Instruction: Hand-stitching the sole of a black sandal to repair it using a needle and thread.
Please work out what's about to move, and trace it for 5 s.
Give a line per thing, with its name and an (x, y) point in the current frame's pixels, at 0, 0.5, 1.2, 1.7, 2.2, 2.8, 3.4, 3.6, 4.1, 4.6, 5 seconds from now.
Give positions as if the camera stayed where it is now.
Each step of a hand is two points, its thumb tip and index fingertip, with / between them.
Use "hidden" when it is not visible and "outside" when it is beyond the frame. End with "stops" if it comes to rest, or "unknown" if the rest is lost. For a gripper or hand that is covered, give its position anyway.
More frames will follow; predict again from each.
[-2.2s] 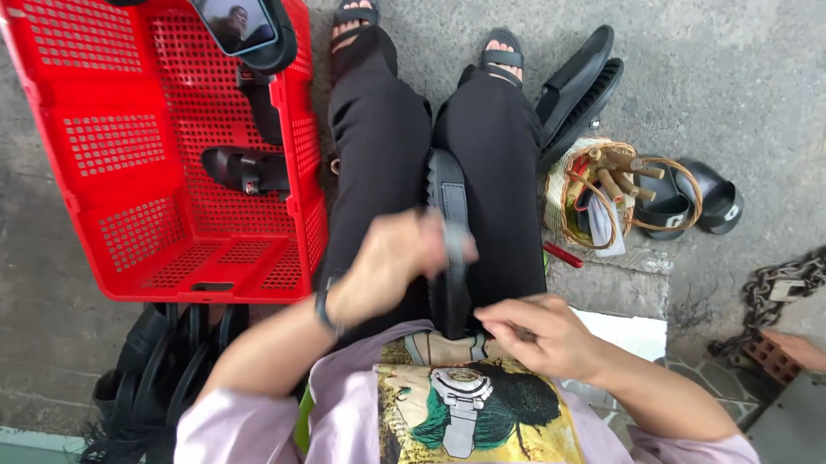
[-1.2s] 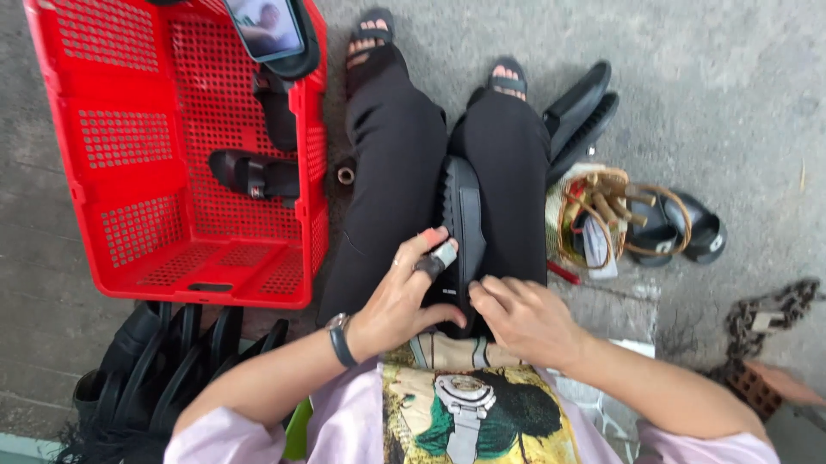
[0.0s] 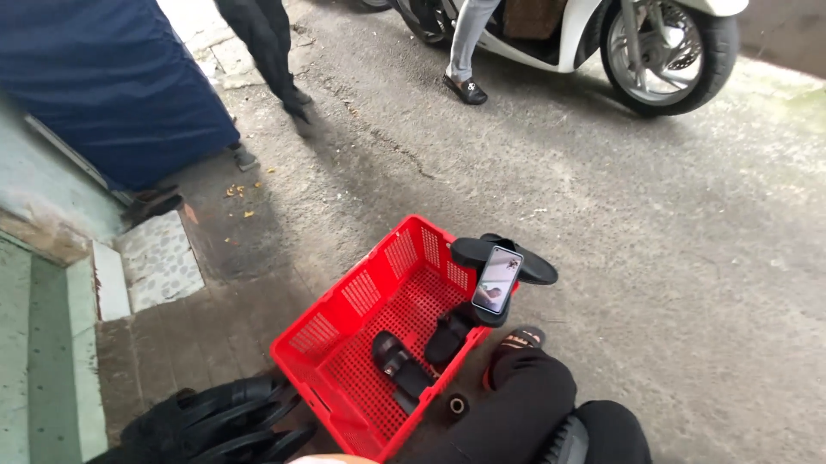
black slide sandal with ridged sole: hidden hidden (544, 453) outside outside outside outside outside outside outside outside
black thread: hidden hidden hidden hidden hidden hidden (462, 462) (468, 451) (471, 457) outside outside

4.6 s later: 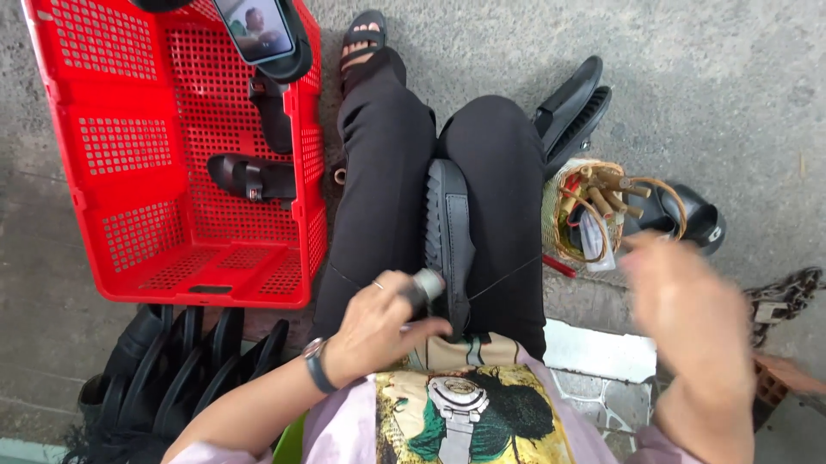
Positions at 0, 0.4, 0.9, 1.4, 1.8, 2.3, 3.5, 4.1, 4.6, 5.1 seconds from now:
stitching awl: (526, 307) (518, 331) (477, 296) (465, 289) (465, 287) hidden (519, 327) (469, 279) (468, 285) (462, 284)
black thread: (501, 280) (458, 271) (397, 257) (344, 249) (399, 265) (474, 287) hidden (504, 293) (500, 288) (470, 243)
left hand: (447, 323)/(419, 297) (420, 272)/(438, 291) (358, 200)/(356, 207) (450, 311)/(435, 230) (431, 328)/(425, 321) (454, 307)/(443, 291) (429, 206)/(452, 223) (445, 299)/(430, 212) (444, 313)/(439, 227) (432, 326)/(414, 315)
right hand: (619, 273)/(629, 257) (493, 328)/(480, 325) (497, 302)/(470, 282) (497, 300)/(458, 273) (482, 310)/(471, 281) (559, 302)/(513, 277) (488, 323)/(475, 307) (499, 288)/(462, 268) (501, 300)/(466, 274) (483, 310)/(469, 279)

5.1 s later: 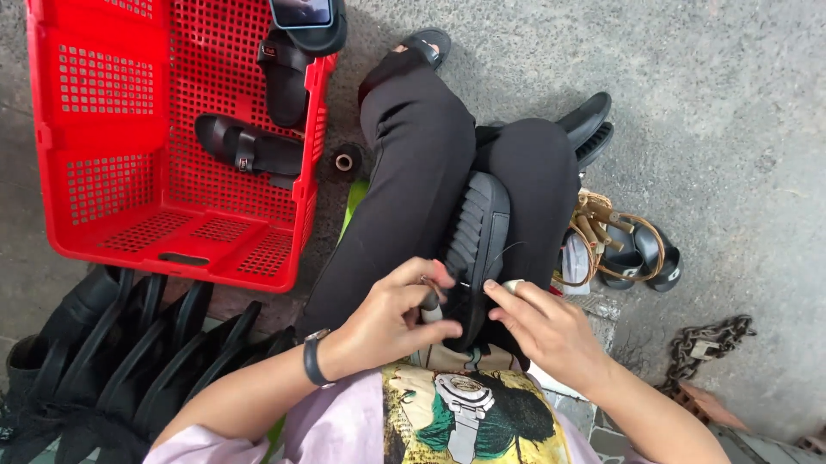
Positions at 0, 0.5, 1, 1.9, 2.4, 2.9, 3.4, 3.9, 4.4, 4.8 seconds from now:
stitching awl: (480, 289) (481, 292) (482, 296) (517, 297) (503, 294) (555, 290) (525, 321) (488, 286) stops
black thread: (506, 250) (468, 269) (436, 284) (383, 274) (394, 265) (510, 284) hidden hidden hidden hidden
left hand: (453, 327)/(436, 314) (470, 327)/(458, 243) (447, 299)/(444, 279) (481, 336)/(480, 319) (501, 325)/(473, 324) (470, 312)/(434, 289) (478, 180)/(473, 237) (468, 299)/(477, 222) (462, 310)/(454, 259) (456, 303)/(456, 280)
right hand: (497, 316)/(490, 285) (499, 301)/(471, 280) (486, 309)/(483, 286) (537, 299)/(535, 282) (523, 301)/(514, 287) (584, 303)/(576, 275) (505, 315)/(489, 308) (516, 301)/(485, 276) (492, 307)/(490, 283) (493, 311)/(495, 284)

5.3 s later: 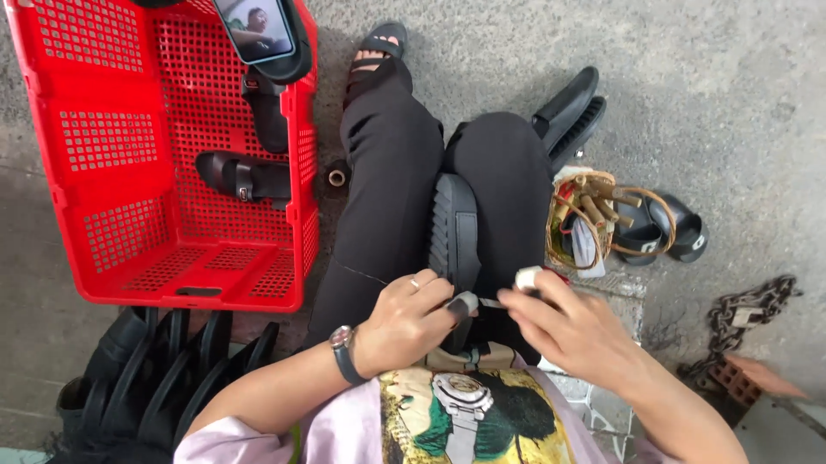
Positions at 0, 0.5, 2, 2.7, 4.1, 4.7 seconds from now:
black slide sandal with ridged sole: (454, 258) (460, 257) (461, 270) (455, 263) (455, 266) (457, 274)
stitching awl: (496, 304) (500, 304) (515, 321) (475, 280) (459, 279) (463, 286)
black thread: (364, 273) (369, 275) (524, 203) (368, 236) hidden (429, 282)
left hand: (465, 306)/(463, 305) (474, 311)/(443, 319) (425, 140)/(458, 178) (466, 312)/(447, 224) (457, 307)/(445, 235) (442, 304)/(441, 282)
right hand: (521, 315)/(503, 293) (527, 310)/(522, 308) (490, 306)/(478, 303) (512, 292)/(473, 270) (491, 290)/(458, 270) (484, 305)/(471, 280)

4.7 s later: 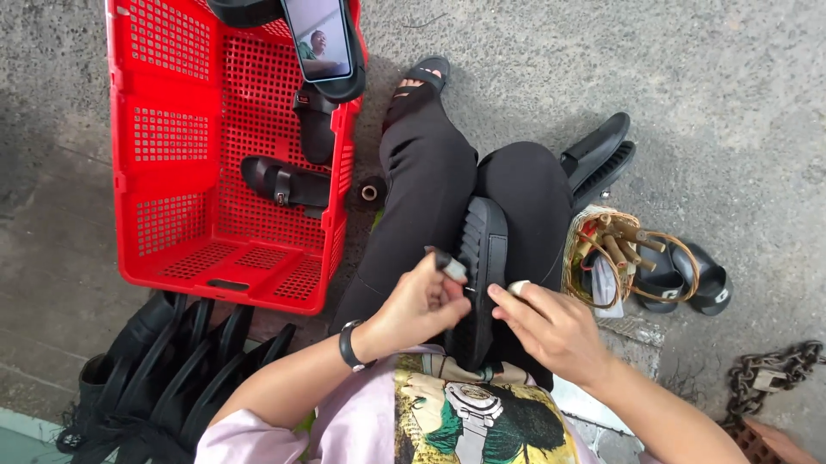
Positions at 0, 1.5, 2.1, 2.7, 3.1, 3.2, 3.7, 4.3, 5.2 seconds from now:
black slide sandal with ridged sole: (480, 281) (485, 267) (478, 270) (481, 285) (479, 276) (478, 272) (480, 272) (479, 277) (484, 262)
stitching awl: (485, 293) (505, 294) (547, 303) (521, 325) (525, 310) (520, 305) (499, 278) (488, 282) (505, 301)
black thread: (452, 286) (394, 270) (510, 288) (510, 298) (465, 257) (458, 246) (399, 230) (398, 242) (397, 261)
left hand: (463, 309)/(463, 288) (492, 307)/(466, 322) (456, 312)/(444, 309) (474, 265)/(478, 288) (437, 162)/(471, 190) (419, 157)/(452, 187) (479, 298)/(478, 219) (475, 318)/(445, 296) (485, 310)/(480, 305)
right hand: (505, 313)/(494, 286) (528, 306)/(521, 287) (556, 326)/(562, 277) (524, 329)/(515, 306) (506, 308)/(495, 307) (505, 309)/(499, 287) (531, 293)/(498, 267) (504, 300)/(497, 275) (532, 322)/(515, 305)

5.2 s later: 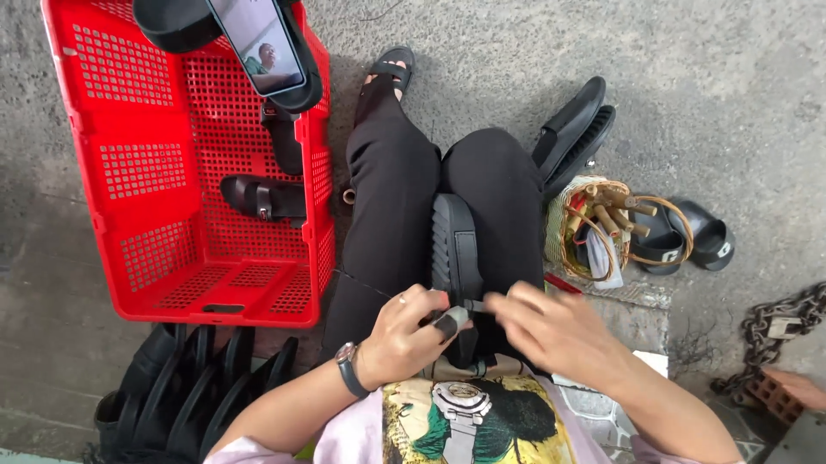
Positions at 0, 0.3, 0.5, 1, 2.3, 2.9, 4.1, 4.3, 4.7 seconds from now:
black slide sandal with ridged sole: (456, 271) (458, 275) (462, 277) (458, 287) (454, 285) (445, 287) (454, 281) (458, 279) (456, 287)
stitching awl: (483, 307) (538, 286) (508, 337) (516, 320) (465, 281) (458, 284) (530, 288) (522, 316) (511, 305)
black thread: (364, 284) (492, 293) (510, 288) hidden hidden (348, 276) (489, 291) (487, 295) hidden
left hand: (463, 319)/(455, 316) (464, 320)/(429, 284) (449, 300)/(427, 307) (433, 179)/(442, 234) (464, 309)/(438, 252) (437, 325)/(415, 311) (460, 313)/(421, 287) (442, 290)/(433, 303) (392, 127)/(425, 174)
right hand: (513, 325)/(493, 309) (554, 306)/(548, 262) (501, 317)/(496, 315) (493, 301)/(477, 300) (498, 302)/(468, 277) (479, 297)/(459, 272) (535, 315)/(534, 253) (504, 309)/(489, 298) (493, 292)/(476, 288)

